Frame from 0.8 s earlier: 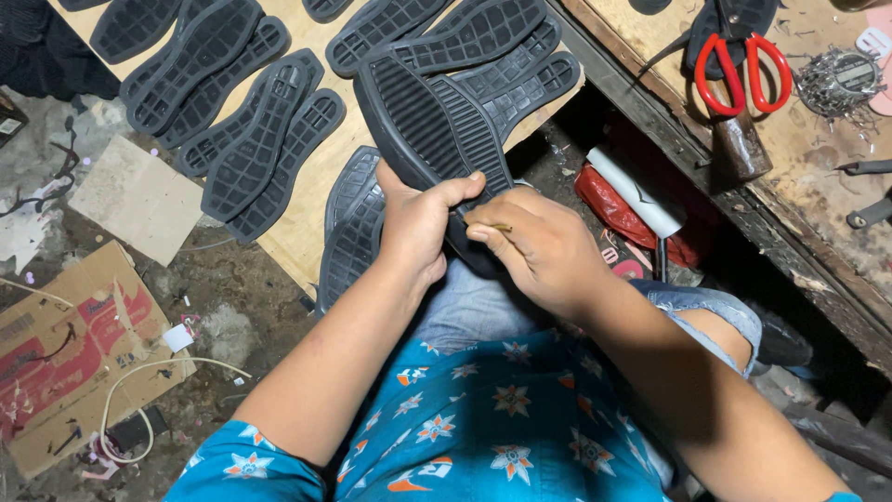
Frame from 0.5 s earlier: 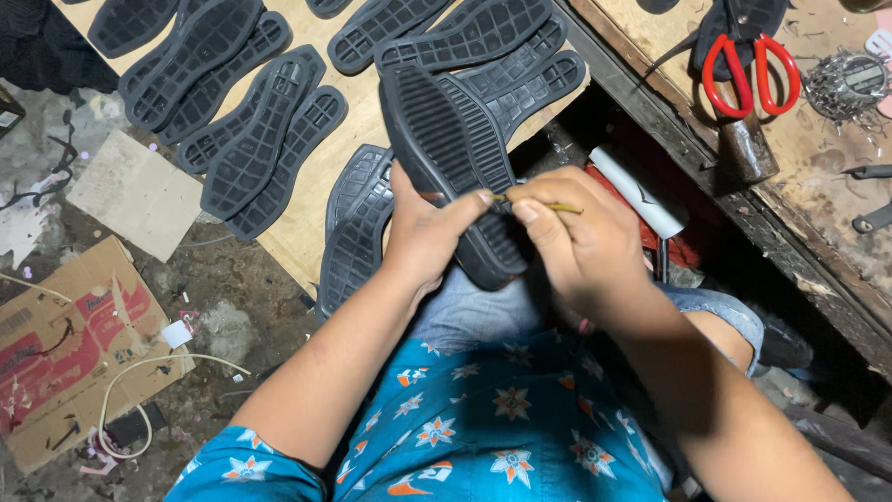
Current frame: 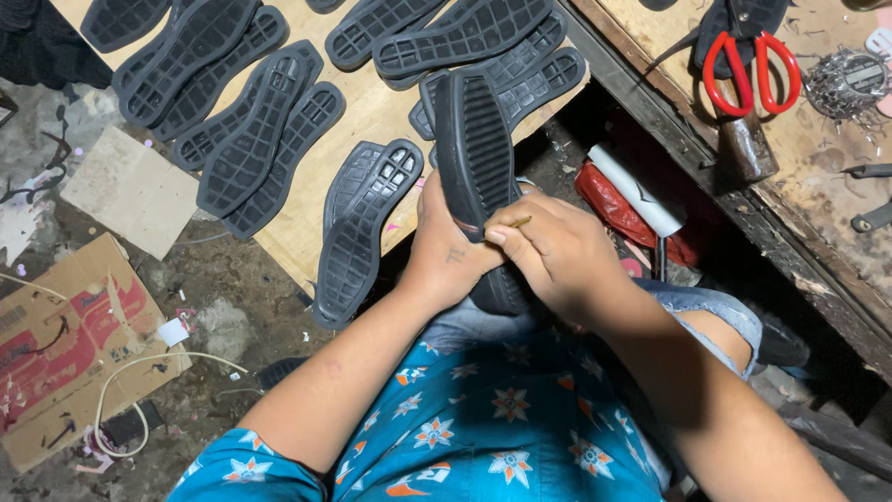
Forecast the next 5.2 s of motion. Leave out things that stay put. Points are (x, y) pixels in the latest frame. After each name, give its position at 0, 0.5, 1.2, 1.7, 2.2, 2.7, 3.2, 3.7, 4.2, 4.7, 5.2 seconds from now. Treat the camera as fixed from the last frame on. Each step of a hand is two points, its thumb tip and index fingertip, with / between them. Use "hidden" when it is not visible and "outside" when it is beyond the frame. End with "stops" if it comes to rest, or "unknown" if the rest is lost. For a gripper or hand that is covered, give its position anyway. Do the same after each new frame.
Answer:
black sandal with ribbed sole: (481, 188) (489, 198) (500, 242) (483, 263) (484, 264) (478, 267) (471, 269) (470, 276) (462, 276) (429, 278) (406, 268)
thin yellow stick tool: (507, 226) (508, 221) (568, 206) (540, 239) (552, 226) (548, 227) (536, 236) (537, 234) (511, 246) (469, 275) (463, 299)
left hand: (516, 243)/(454, 160) (518, 248)/(465, 170) (499, 308)/(489, 204) (498, 231)/(491, 192) (503, 240)/(495, 199) (489, 238)/(482, 203) (476, 244)/(467, 208) (476, 252)/(467, 216) (458, 251)/(451, 219) (408, 241)/(408, 216) (363, 211)/(377, 195)
right hand: (497, 233)/(498, 229) (493, 224)/(495, 219) (522, 221)/(542, 154) (504, 257)/(516, 189) (545, 235)/(540, 214) (534, 237)/(535, 216) (524, 253)/(527, 230) (537, 257)/(540, 239) (513, 278)/(517, 256) (474, 318)/(465, 298) (466, 343)/(461, 318)

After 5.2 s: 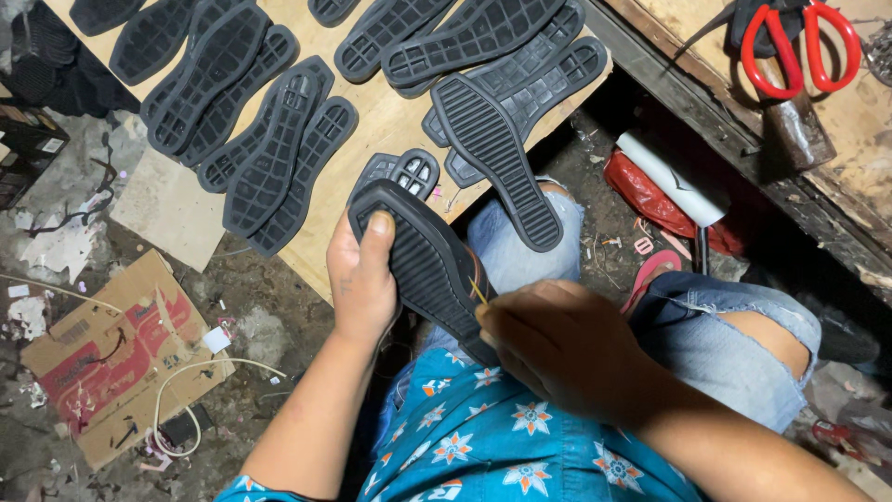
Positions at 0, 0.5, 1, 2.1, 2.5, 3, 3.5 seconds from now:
black sandal with ribbed sole: (428, 271) (427, 267) (425, 265) (452, 262) (543, 255) (570, 249) (572, 250)
thin yellow stick tool: (486, 303) (474, 285) (482, 311) (508, 280) (594, 241) (599, 240) (626, 224)
left hand: (382, 217)/(395, 199) (383, 212)/(396, 190) (375, 205)/(393, 189) (417, 193)/(426, 183) (572, 204)/(560, 177) (584, 219)/(585, 178) (595, 221)/(595, 194)
right hand: (491, 347)/(485, 322) (483, 321)/(471, 294) (491, 349)/(481, 324) (522, 314)/(518, 291) (605, 255)/(602, 236) (585, 241)/(590, 232) (610, 223)/(620, 211)

